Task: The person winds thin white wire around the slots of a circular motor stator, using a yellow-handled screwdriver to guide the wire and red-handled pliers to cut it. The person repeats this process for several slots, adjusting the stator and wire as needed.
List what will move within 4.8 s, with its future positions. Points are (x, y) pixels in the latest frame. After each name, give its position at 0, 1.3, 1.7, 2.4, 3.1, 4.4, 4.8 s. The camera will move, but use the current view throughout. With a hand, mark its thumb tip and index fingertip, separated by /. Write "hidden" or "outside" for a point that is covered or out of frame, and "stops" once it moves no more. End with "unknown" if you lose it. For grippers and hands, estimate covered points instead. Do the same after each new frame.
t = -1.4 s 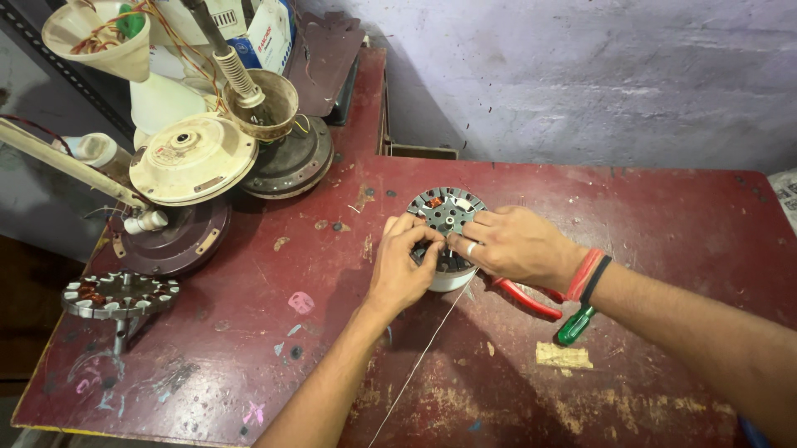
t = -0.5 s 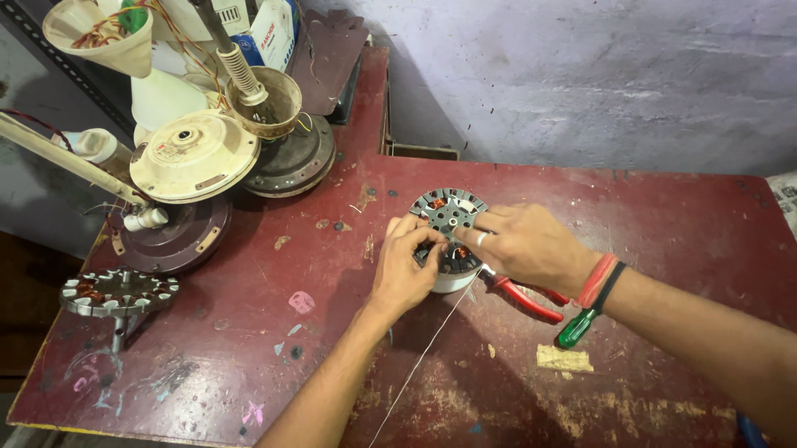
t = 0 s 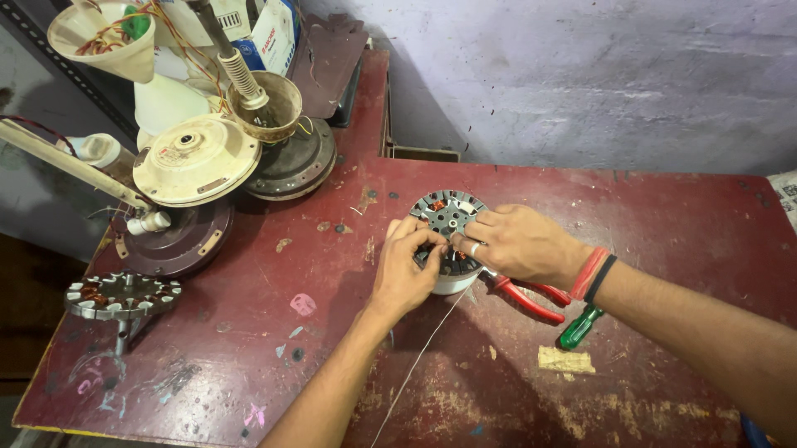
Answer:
right hand: (476, 254)/(455, 235) (472, 258)/(453, 239) (470, 253)/(456, 238) (473, 245)/(463, 228) (460, 249)/(465, 243) (456, 238)/(457, 248) (478, 252)/(462, 235)

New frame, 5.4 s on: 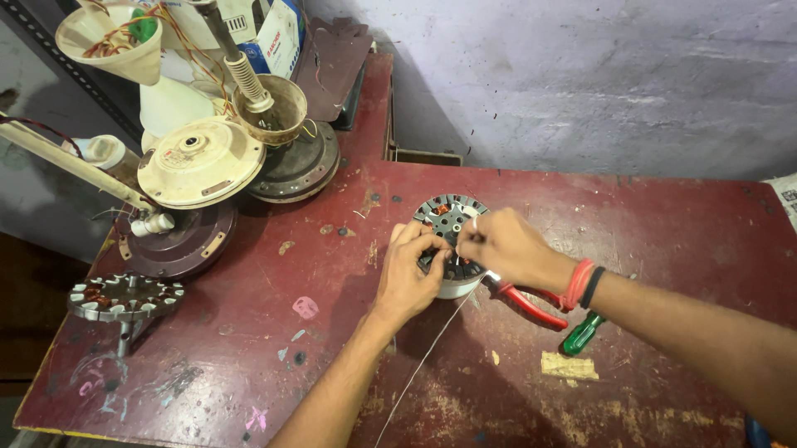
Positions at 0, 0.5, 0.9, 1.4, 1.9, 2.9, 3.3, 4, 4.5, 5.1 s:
red-handled pliers: (521, 296) (521, 296) (521, 296) (521, 296) (524, 291) (543, 310) (505, 286) (503, 277) (492, 272) (490, 266)
right hand: (464, 247)/(465, 249) (475, 257)/(468, 244) (477, 261)/(464, 242) (462, 244)/(466, 254) (533, 301)/(540, 270) (560, 352)/(529, 302) (523, 336)/(517, 265) (528, 325)/(514, 260) (521, 312)/(502, 252) (511, 293)/(511, 258)

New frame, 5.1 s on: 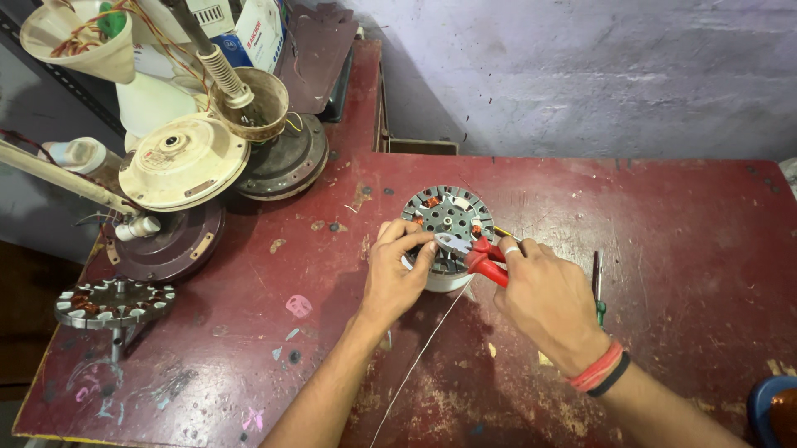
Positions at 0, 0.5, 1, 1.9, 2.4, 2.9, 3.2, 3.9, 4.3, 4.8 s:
red-handled pliers: (484, 258) (486, 254) (551, 286) (500, 278) stops
left hand: (433, 247)/(432, 236) (433, 244)/(436, 234) (384, 238)/(390, 224) (368, 219)/(369, 218) stops
right hand: (508, 283)/(507, 247) (514, 277)/(506, 249) (553, 319)/(559, 305) (450, 246)/(446, 239) (447, 247)/(455, 249) (453, 243)/(442, 239) (453, 248)/(441, 244) (453, 245)/(443, 242) (452, 245)/(443, 239) (450, 251)/(450, 240)

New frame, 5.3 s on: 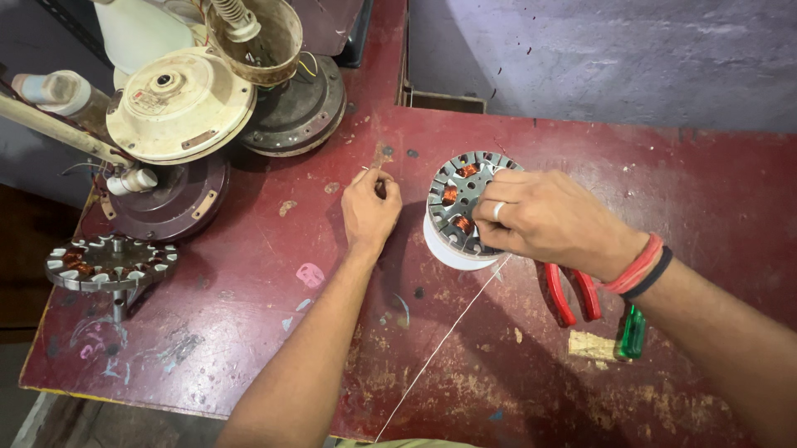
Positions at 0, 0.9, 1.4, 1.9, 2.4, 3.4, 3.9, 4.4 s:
yellow-handled screwdriver: hidden (563, 224) (563, 224) (563, 224) (563, 224) (532, 211) (538, 173) (598, 137)
right hand: (481, 228)/(486, 219) (467, 242)/(479, 220) (464, 234)/(475, 217) (463, 232)/(478, 215) (459, 232)/(475, 222) (555, 224)/(552, 208) (544, 214)/(552, 205) (536, 197)/(535, 185)

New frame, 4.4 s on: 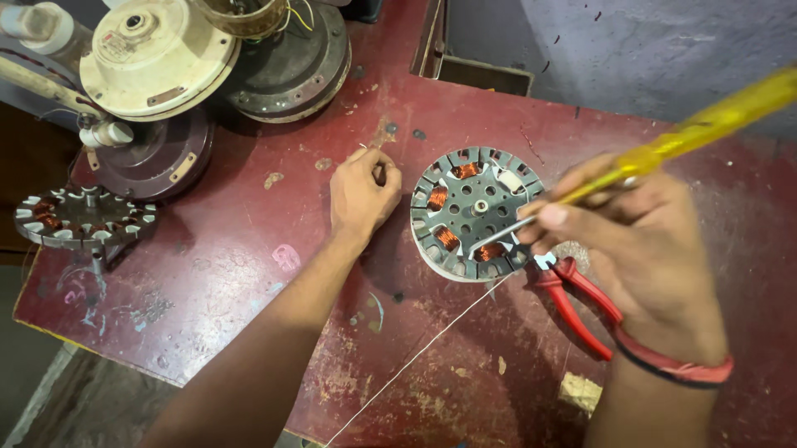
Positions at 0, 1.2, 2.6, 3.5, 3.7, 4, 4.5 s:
circular motor stator on white base: (479, 213) (479, 213) (479, 213) (479, 213) (486, 213) (486, 209) (485, 158)
yellow-handled screwdriver: (648, 157) (604, 144) (619, 145) (643, 249) (653, 251) (645, 260) (645, 260)
thin white wire: (412, 358) (412, 358) (412, 358) (412, 358) (412, 358) (411, 341) (476, 350)
left hand: (391, 166)/(386, 168) (389, 167)/(385, 168) (390, 163)/(386, 164) (425, 215)/(427, 208) (450, 245)/(438, 202) (496, 224)/(443, 155) (460, 162)/(481, 100)
right hand: (558, 212)/(560, 198) (516, 196)/(518, 183) (536, 183)/(530, 178) (617, 272)/(636, 266) (591, 268)/(610, 258) (468, 282)/(463, 273) (496, 298)/(486, 305)

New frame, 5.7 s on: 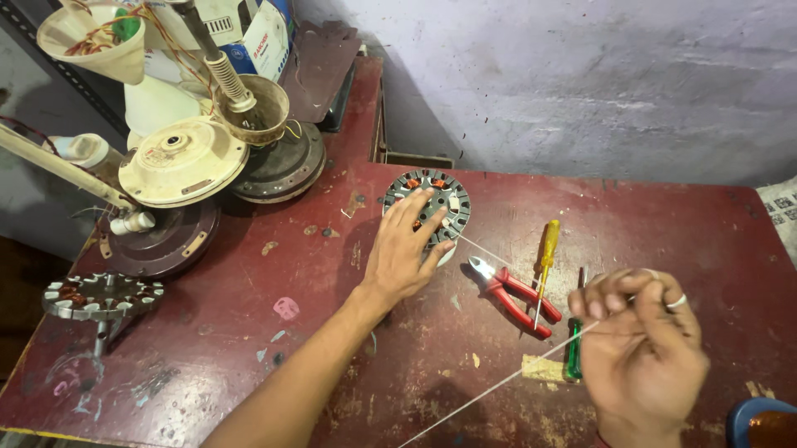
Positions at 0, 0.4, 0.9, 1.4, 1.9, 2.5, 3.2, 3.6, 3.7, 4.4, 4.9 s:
thin white wire: (577, 317) (463, 319) (444, 315) (429, 321) (506, 329) (496, 284) (447, 293) (424, 314) (430, 292) (456, 277) (488, 358)
left hand: (452, 243)/(443, 205) (420, 223)/(430, 199) (425, 217)/(427, 203) (425, 216)/(418, 202) (451, 339)/(473, 307) (376, 240)/(385, 251) (472, 215)/(491, 239) (388, 180)/(402, 200) (418, 213)/(426, 232) (430, 298)/(443, 292) (440, 419)/(461, 419)
right hand: (642, 285)/(620, 294) (464, 303)/(468, 302) (446, 303)/(446, 316) (439, 317)/(443, 314) (522, 357)/(513, 360) (633, 327)/(621, 317) (475, 298)/(467, 288) (477, 321)/(470, 312) (482, 308)/(476, 297) (535, 237)/(534, 228) (568, 230)/(559, 214)

